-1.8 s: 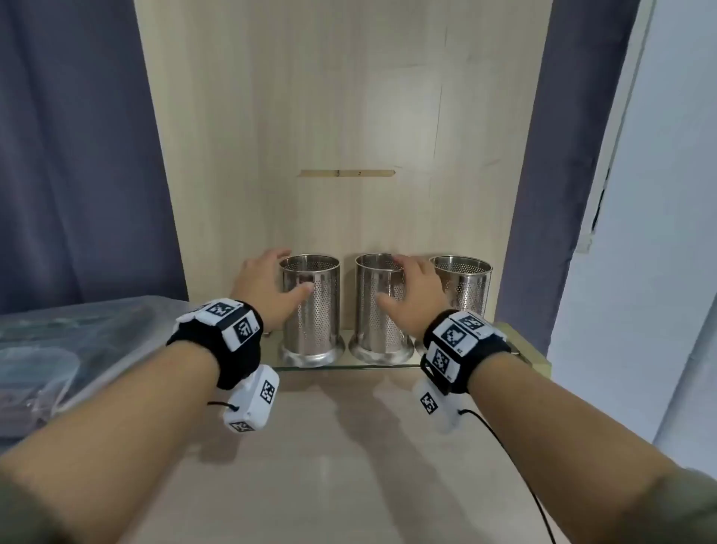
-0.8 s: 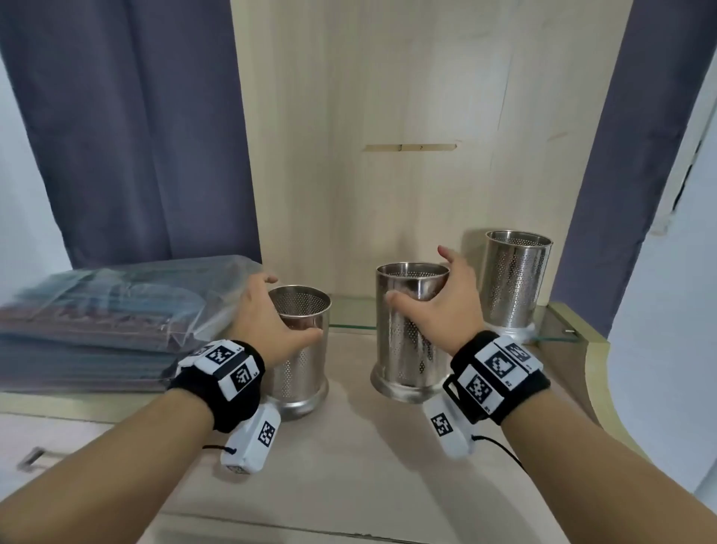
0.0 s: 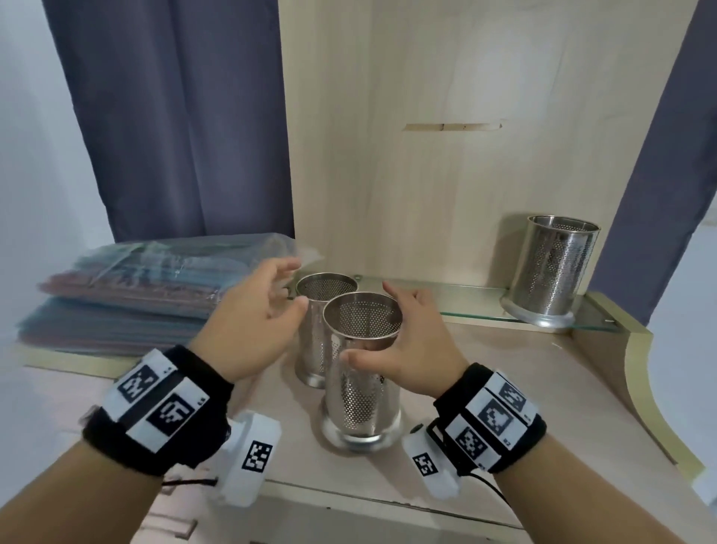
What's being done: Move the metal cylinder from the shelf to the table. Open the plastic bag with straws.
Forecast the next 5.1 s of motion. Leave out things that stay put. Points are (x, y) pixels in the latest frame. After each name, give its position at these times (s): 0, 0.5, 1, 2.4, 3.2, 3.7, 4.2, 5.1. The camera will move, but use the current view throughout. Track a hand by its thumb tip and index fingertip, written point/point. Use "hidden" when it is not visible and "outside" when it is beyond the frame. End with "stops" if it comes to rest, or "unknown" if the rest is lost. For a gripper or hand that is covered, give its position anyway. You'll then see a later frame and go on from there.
perforated metal cylinder: (362, 368) (289, 380) (282, 378) (367, 370) stops
perforated metal cylinder: (551, 270) (551, 270) (551, 270) (551, 270) (551, 270) (548, 268) (592, 308) (582, 385)
clear plastic bag of straws: (168, 275) (168, 275) (177, 277) (562, 288) (498, 349) (501, 351) (505, 351) (530, 362)
left hand: (307, 297)/(310, 258) (226, 329)/(237, 245) (253, 311)/(245, 239) (599, 274)/(539, 152) (497, 342)/(461, 265) (494, 349)/(458, 278) (502, 345)/(465, 279) (517, 365)/(490, 271)
right hand: (340, 359)/(383, 279) (263, 378)/(320, 294) (275, 383)/(303, 322) (587, 143)/(577, 123) (539, 256)/(519, 226) (543, 248)/(599, 218) (592, 288)/(654, 247) (582, 361)/(616, 300)

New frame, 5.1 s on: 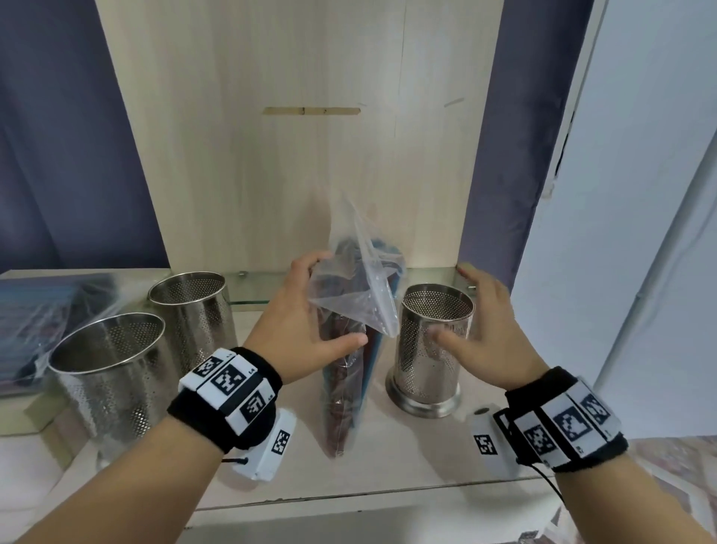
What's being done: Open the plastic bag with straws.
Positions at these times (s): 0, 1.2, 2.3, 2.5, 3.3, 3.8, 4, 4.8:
perforated metal cylinder: (431, 349) (430, 322) stops
clear plastic bag of straws: (353, 337) (351, 336) (351, 335) (354, 339) (343, 331) (343, 333) (345, 332) (338, 338)
left hand: (367, 340)/(333, 253) (364, 247)/(362, 273) (338, 245)/(340, 250) (344, 245)/(358, 244) (316, 240)/(323, 218) (330, 275)/(328, 229) (328, 311)/(330, 238) (351, 355)/(295, 244)
right hand: (426, 327)/(454, 268) (358, 249)/(360, 267) (368, 245)/(376, 236) (370, 225)/(372, 206) (370, 242)/(373, 225) (353, 288)/(393, 220) (364, 328)/(390, 234) (349, 332)/(377, 238)

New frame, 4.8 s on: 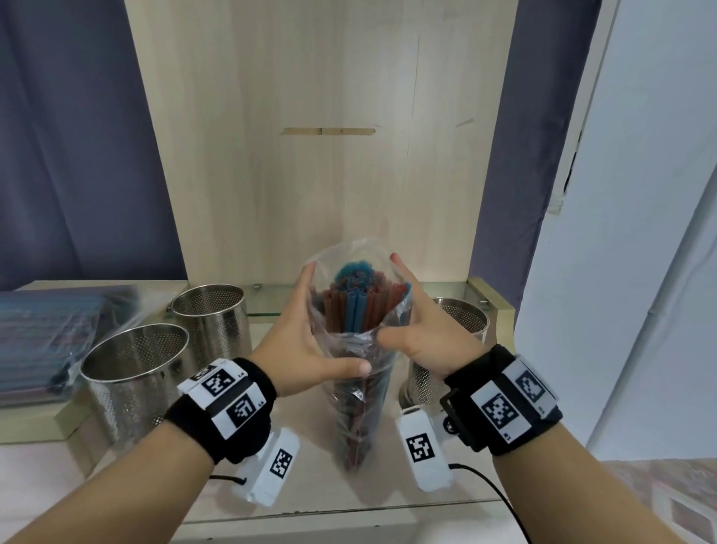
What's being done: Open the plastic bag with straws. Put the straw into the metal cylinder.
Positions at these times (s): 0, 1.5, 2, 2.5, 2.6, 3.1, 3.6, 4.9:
clear plastic bag of straws: (356, 350) (341, 373) (331, 357) (335, 348) (337, 346) (341, 339) (345, 347) (356, 346)
bunch of red and blue straws: hidden hidden hidden hidden hidden hidden (373, 284) (478, 239)
left hand: (370, 367)/(314, 259) (358, 397)/(333, 308) (351, 393)/(309, 310) (355, 356)/(313, 296) (355, 352)/(315, 296) (355, 356)/(310, 300) (357, 353)/(307, 300) (346, 331)/(310, 307)
right hand: (368, 344)/(394, 253) (370, 341)/(357, 283) (324, 367)/(336, 292) (335, 335)/(334, 303) (338, 338)/(338, 302) (336, 293)/(359, 274) (356, 283)/(362, 290) (469, 175)/(475, 185)

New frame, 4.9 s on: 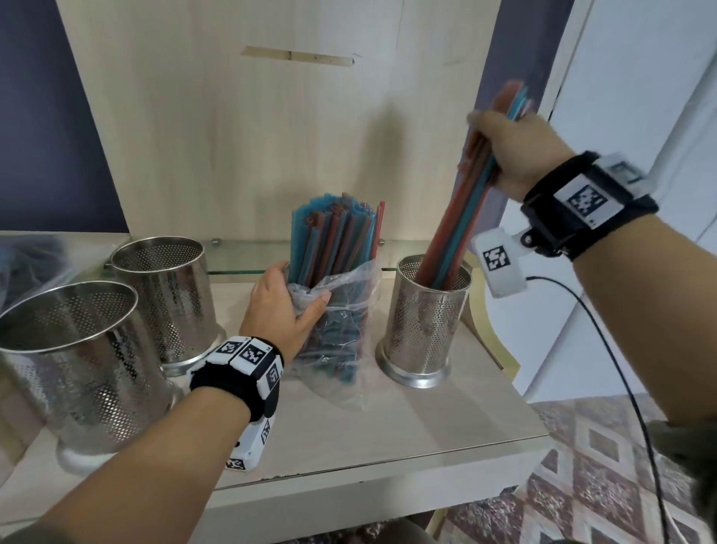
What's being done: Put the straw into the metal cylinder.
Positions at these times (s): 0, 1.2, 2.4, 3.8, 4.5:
clear plastic bag of straws: (334, 305) (336, 296) (320, 295) (329, 303) (330, 302)
bunch of red and blue straws: (473, 188) (413, 227) stops
bunch of red and blue straws: hidden hidden (364, 218) (477, 163) (441, 229)
right hand: (465, 117)/(472, 128) (336, 252)/(368, 214) (344, 219)/(358, 211) (507, 70)/(513, 76) (425, 190)/(436, 206)

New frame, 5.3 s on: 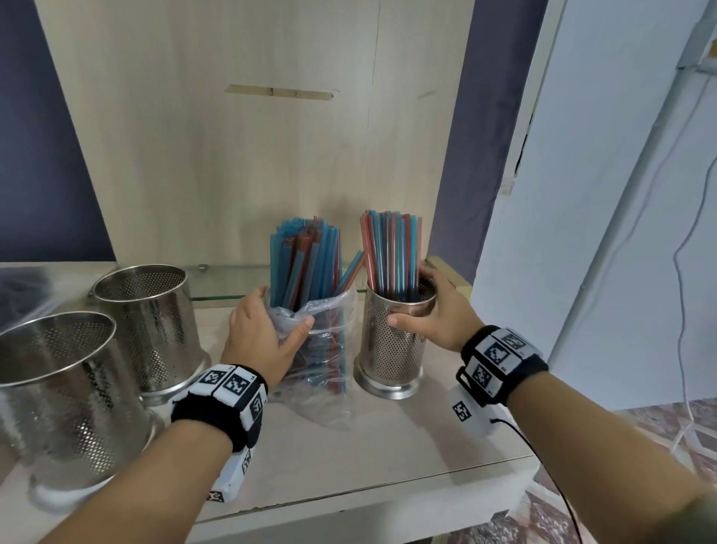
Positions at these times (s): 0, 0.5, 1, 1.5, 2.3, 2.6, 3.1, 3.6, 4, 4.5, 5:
perforated metal cylinder: (394, 340) (407, 333) (401, 322) (400, 309) (412, 306) (410, 306) (408, 307) (413, 299) (415, 299) (418, 304) (425, 308)
bunch of red and blue straws: hidden hidden hidden (269, 248) (245, 206) (223, 139) (285, 170) (317, 226) (308, 141) (349, 111) (365, 219)
left hand: (308, 317)/(259, 287) (300, 313)/(258, 304) (295, 300)/(244, 278) (290, 261)/(265, 276) (253, 182)/(264, 199) (216, 82)/(225, 99) (310, 149)/(302, 164) (344, 240)/(334, 236) (342, 123)/(322, 145) (357, 11)/(358, 58) (392, 212)/(371, 209)
right hand: (382, 318)/(406, 270) (365, 313)/(401, 267) stops

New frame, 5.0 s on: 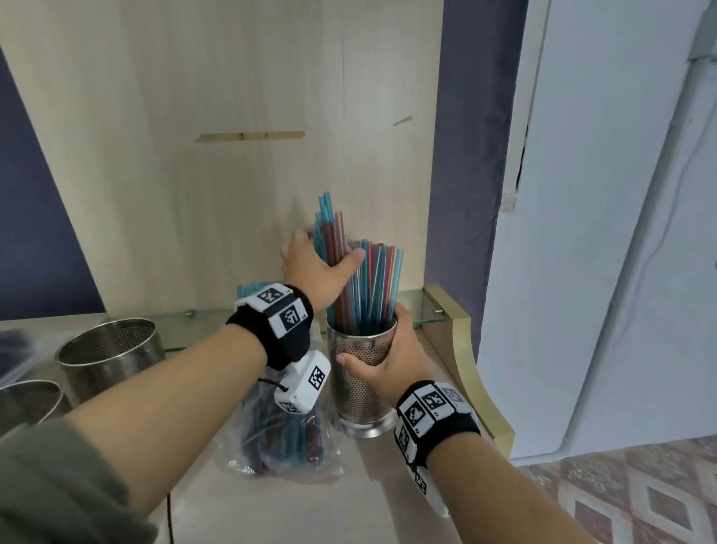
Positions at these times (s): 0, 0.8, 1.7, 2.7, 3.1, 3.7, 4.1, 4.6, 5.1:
bunch of red and blue straws: hidden hidden (263, 299) (232, 269) (214, 245) (200, 247) (134, 170) (200, 291) (206, 296)
left hand: (363, 248)/(339, 247) (280, 210)/(250, 205) (285, 307)/(268, 317) (243, 243)/(247, 254) (216, 203)/(221, 217) (196, 184)/(199, 208) (138, 76)/(127, 96) (267, 313)/(260, 306) (254, 332)/(264, 317)

